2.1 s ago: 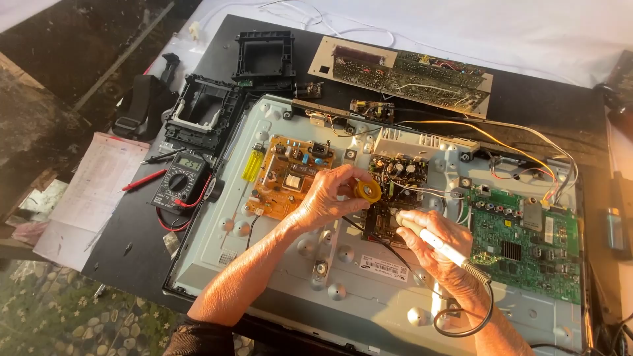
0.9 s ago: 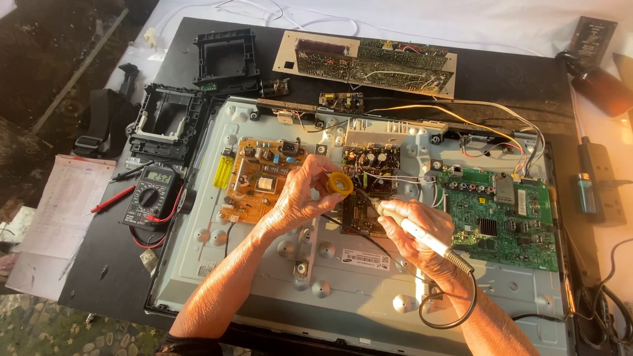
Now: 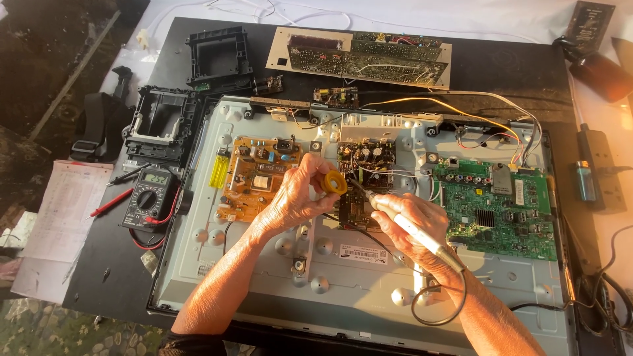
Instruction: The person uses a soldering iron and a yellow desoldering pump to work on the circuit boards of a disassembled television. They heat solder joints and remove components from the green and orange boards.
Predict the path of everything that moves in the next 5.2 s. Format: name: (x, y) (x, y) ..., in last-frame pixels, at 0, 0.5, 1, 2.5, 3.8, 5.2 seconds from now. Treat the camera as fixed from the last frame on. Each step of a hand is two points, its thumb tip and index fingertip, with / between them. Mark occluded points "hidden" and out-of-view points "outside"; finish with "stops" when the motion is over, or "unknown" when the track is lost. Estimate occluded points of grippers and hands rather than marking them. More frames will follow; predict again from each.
white-handled soldering iron: (407, 225) (472, 215) (486, 228) (449, 221) stops
yellow solder wire spool: (335, 182) (335, 180) (384, 194) (379, 190) stops
left hand: (337, 197)/(325, 174) (340, 193)/(325, 168) (379, 209)/(386, 182) (377, 205)/(382, 183) stops
right hand: (371, 209)/(376, 200) (424, 200)/(430, 186) (450, 205)/(449, 202) (415, 206)/(423, 200) stops

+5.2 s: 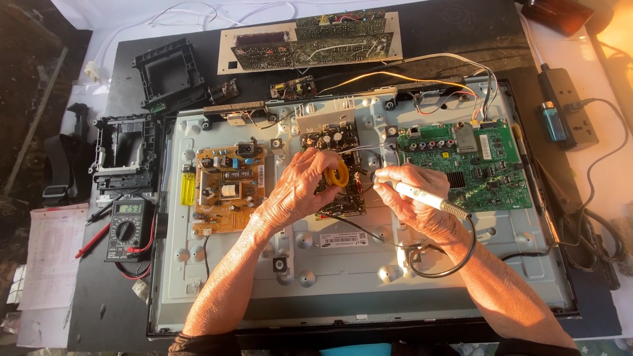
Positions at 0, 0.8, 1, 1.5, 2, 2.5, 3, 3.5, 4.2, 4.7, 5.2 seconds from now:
yellow solder wire spool: (336, 174) (336, 175) (336, 176) (336, 180) (336, 186) stops
left hand: (343, 188)/(337, 168) (340, 191)/(336, 170) (340, 192)/(337, 170) (338, 196)/(333, 170) (337, 202)/(334, 175) stops
right hand: (372, 181)/(377, 174) (371, 184)/(377, 176) (371, 184)/(376, 176) (381, 184)/(386, 179) (374, 190)/(379, 188) stops

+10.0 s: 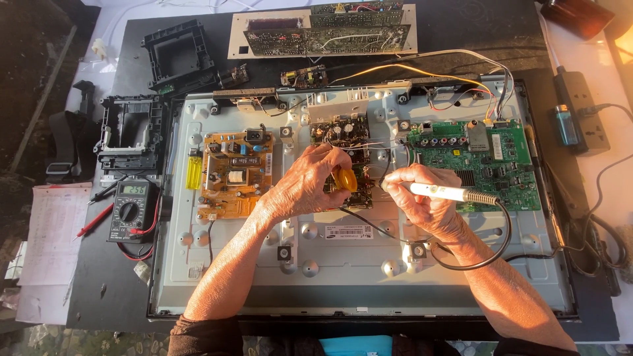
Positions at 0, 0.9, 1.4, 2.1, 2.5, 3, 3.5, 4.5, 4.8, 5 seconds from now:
white-handled soldering iron: (422, 189) (422, 188) (420, 188) (420, 189) (421, 189) (424, 186) (428, 190) (421, 202) stops
yellow solder wire spool: (345, 179) (347, 177) (345, 176) (346, 179) (346, 180) (342, 174) (340, 173) (361, 178) (362, 179) (362, 184)
left hand: (347, 194)/(348, 167) (352, 192)/(350, 167) (349, 192)/(349, 167) (346, 193)/(350, 164) (348, 196)/(350, 166) (347, 189)/(346, 160) (345, 187)/(342, 157) (356, 185)/(359, 162) (359, 186)/(360, 164) (359, 191)/(362, 165)

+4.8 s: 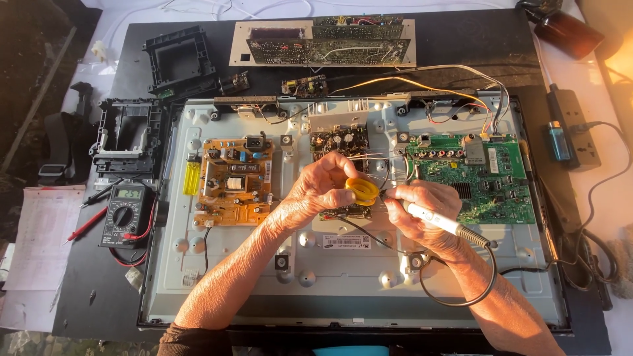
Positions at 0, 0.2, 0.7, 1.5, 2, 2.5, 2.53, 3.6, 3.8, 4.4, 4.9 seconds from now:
white-handled soldering iron: (421, 213) (424, 213) (426, 210) (438, 208) (405, 197) (413, 185) (420, 186) (406, 189) (404, 193) (403, 198) (399, 199)
yellow solder wire spool: (362, 190) (362, 195) (363, 201) (350, 189) (322, 165) (317, 163) (316, 163) (325, 176) (324, 176) (332, 189) (335, 189)
left hand: (359, 197)/(361, 175) (359, 202)/(362, 176) (358, 209)/(367, 193) (351, 202)/(354, 177) (329, 176)/(318, 150) (320, 174)/(311, 149) (320, 174)/(312, 149) (333, 181)/(319, 162) (334, 184)/(320, 161) (331, 202)/(335, 173) (332, 200)/(343, 175)
right hand: (385, 196)/(392, 195) (389, 195)/(396, 195) (389, 192)/(393, 192) (400, 191)/(402, 189) (369, 197)/(378, 188) (376, 186)/(377, 178) (379, 185)/(379, 178) (373, 190)/(377, 179) (370, 195)/(373, 182) stops

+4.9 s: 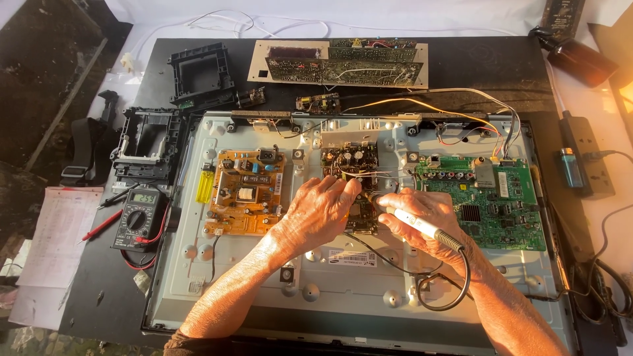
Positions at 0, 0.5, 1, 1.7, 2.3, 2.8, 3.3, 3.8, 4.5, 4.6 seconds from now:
white-handled soldering iron: (408, 218) (403, 217) (407, 218) (403, 214) (405, 214) (430, 213) (422, 214) (418, 216) (410, 212) (411, 210)
right hand: (380, 216)/(379, 201) (379, 216)/(377, 203) (380, 217)/(378, 202) (378, 214)/(379, 201) (378, 214)/(381, 201) (397, 207)/(401, 195) (388, 207)/(391, 195) (388, 211)/(389, 198) (382, 210)/(383, 197) (383, 208)/(384, 195)

